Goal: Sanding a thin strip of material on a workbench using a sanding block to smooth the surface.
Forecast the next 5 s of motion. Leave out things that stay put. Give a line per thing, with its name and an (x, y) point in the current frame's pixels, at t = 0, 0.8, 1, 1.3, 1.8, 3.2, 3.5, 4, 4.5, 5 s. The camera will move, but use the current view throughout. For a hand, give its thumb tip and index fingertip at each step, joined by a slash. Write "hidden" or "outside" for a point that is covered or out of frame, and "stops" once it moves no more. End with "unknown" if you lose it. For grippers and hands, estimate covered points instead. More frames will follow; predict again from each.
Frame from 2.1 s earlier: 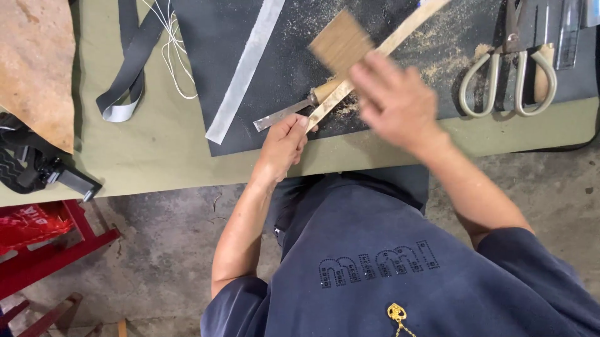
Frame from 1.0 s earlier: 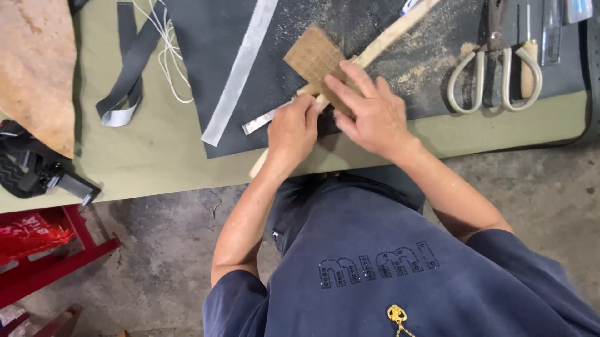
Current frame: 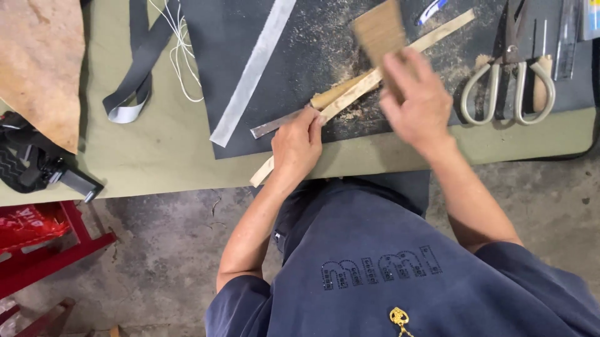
brown sandpaper sheet: (384, 45) (323, 68) (383, 45) (326, 77) (320, 76) (410, 31) (328, 66) (318, 70) (333, 57) (345, 48)
long thin tan leather strip: (352, 95) (324, 99) (314, 98) (333, 106) (327, 89) (337, 95) (335, 99) (338, 90) (327, 93) (330, 91)
wooden-handled chisel: (313, 105) (313, 105) (313, 105) (313, 105) (313, 105) (313, 105) (313, 105) (313, 105) (313, 105) (353, 77)
left hand: (321, 120)/(320, 124) (300, 118)/(302, 124) (280, 123)/(285, 134) (301, 125)/(303, 134) (302, 108)/(301, 121) (305, 114)/(305, 127) (308, 113)/(308, 127) (308, 111)/(307, 124) stops
right hand: (385, 87)/(381, 55) (336, 110)/(327, 80) (380, 85)/(387, 53) (344, 111)/(332, 94) (332, 119)/(327, 91) (404, 71)/(417, 39) (338, 105)/(340, 76) (331, 118)/(330, 85) (336, 108)/(336, 75) (350, 96)/(360, 60)

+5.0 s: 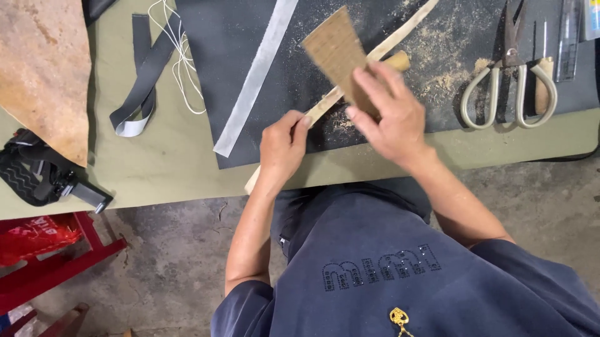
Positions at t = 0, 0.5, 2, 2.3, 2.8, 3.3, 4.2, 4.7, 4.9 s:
brown sandpaper sheet: (342, 59) (376, 44) (400, 51) (421, 29) (423, 33) (373, 47) (370, 54) (364, 60) (362, 62)
long thin tan leather strip: (329, 100) (331, 85) (367, 92) (359, 86) (347, 90) (351, 94) (357, 93) (358, 101) (351, 102)
left hand: (305, 119)/(307, 130) (305, 106)/(303, 118) (332, 111)/(333, 125) (336, 107)/(332, 124) (323, 113)/(330, 114) (324, 122)/(327, 122) (325, 111)/(331, 121) (325, 122)/(328, 134) (322, 123)/(320, 132)
right hand: (348, 106)/(357, 70) (376, 85)/(392, 51) (398, 91)/(411, 66) (408, 69)/(430, 25) (404, 85)/(431, 44) (376, 92)/(385, 65) (371, 99)/(383, 68) (370, 104)/(378, 74) (370, 105)/(378, 76)

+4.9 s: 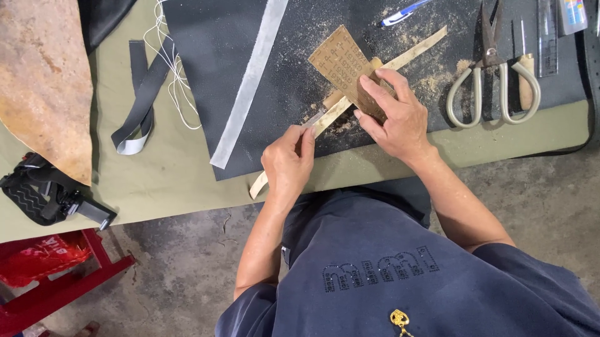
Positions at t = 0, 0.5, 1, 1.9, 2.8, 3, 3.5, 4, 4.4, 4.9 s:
brown sandpaper sheet: (346, 70) (348, 73) (359, 61) (340, 75) (390, 44) (384, 54) (348, 59) (361, 49) (375, 43) (373, 50)
left hand: (311, 130)/(310, 139) (314, 133)/(307, 142) (308, 135)/(304, 137) (313, 128)/(311, 140) (318, 132)/(311, 132) (332, 138)/(334, 152) (328, 134)/(335, 142) (329, 133)/(336, 143) (332, 133)/(332, 145) (332, 134)/(330, 147)
right hand: (357, 111)/(363, 83) (358, 112)/(364, 82) (371, 109)/(372, 75) (352, 111)/(356, 83) (387, 83)/(402, 49) (377, 102)/(396, 65) (358, 101)/(361, 74) (367, 92)/(370, 63) (376, 82)/(390, 50) (373, 93)/(386, 62)

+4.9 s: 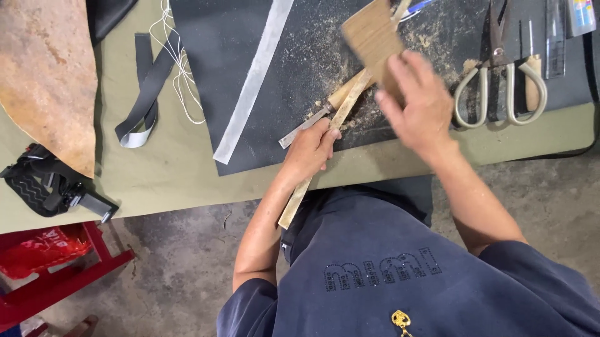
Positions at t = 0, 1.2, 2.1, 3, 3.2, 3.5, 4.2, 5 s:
brown sandpaper sheet: (378, 47) (363, 60) (343, 135) (338, 73) (339, 80) (414, 50) (408, 57) (455, 41)
long thin tan leather strip: (344, 110) (339, 115) (356, 123) (332, 125) (331, 123) (329, 125) (341, 138) (346, 141)
left hand: (335, 131)/(332, 145) (328, 135)/(336, 144) (338, 154)/(343, 166) (325, 143)/(328, 158) (328, 135)/(336, 145) (326, 138)/(338, 143) (326, 154)/(332, 167) (322, 157)/(326, 171)
right hand: (377, 91)/(391, 59) (373, 98)/(375, 72) (343, 160)/(340, 146) (332, 95)/(332, 85) (338, 123)/(332, 111) (384, 84)/(389, 56) (379, 69)/(404, 65) (431, 46)/(437, 36)

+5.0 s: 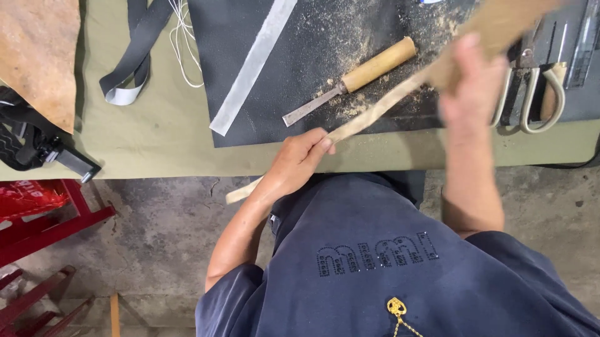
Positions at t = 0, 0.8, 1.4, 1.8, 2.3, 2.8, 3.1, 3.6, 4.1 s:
brown sandpaper sheet: (487, 33) (529, 28) (472, 39) (452, 54) (384, 66) (352, 84) (383, 99) (368, 104) (401, 81)
long thin tan leather strip: (354, 126) (333, 123) (348, 134) (271, 69) (250, 56) (220, 69) (191, 73) (169, 99) (273, 87)
left hand: (327, 141)/(329, 155) (318, 138)/(326, 150) (327, 147)/(329, 163) (278, 66)/(279, 57) (285, 63)/(329, 81) (205, 72)/(257, 103) (154, 71)/(207, 97) (134, 98)/(194, 121) (251, 70)/(288, 105)
right hand: (462, 35)/(469, 23) (492, 23)/(503, 25) (445, 42)/(470, 42) (407, 98)/(411, 89) (346, 112)/(335, 91) (328, 129)/(333, 125) (361, 125)/(361, 120) (357, 110)/(346, 96) (354, 121)/(349, 100)

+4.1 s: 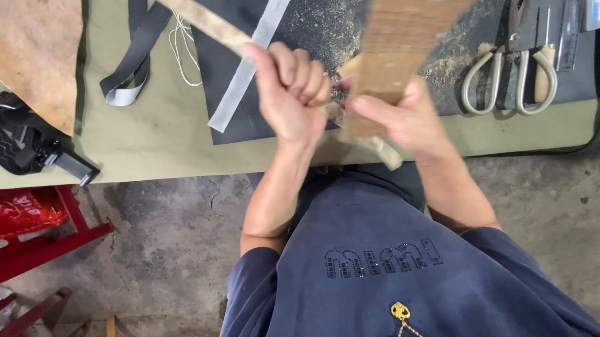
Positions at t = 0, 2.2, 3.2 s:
brown sandpaper sheet: (396, 56) (480, 43) (351, 38)
long thin tan leather strip: (272, 66) hidden (296, 61)
right hand: (352, 99)/(346, 80) (426, 79)/(429, 72) (322, 83)/(326, 72)

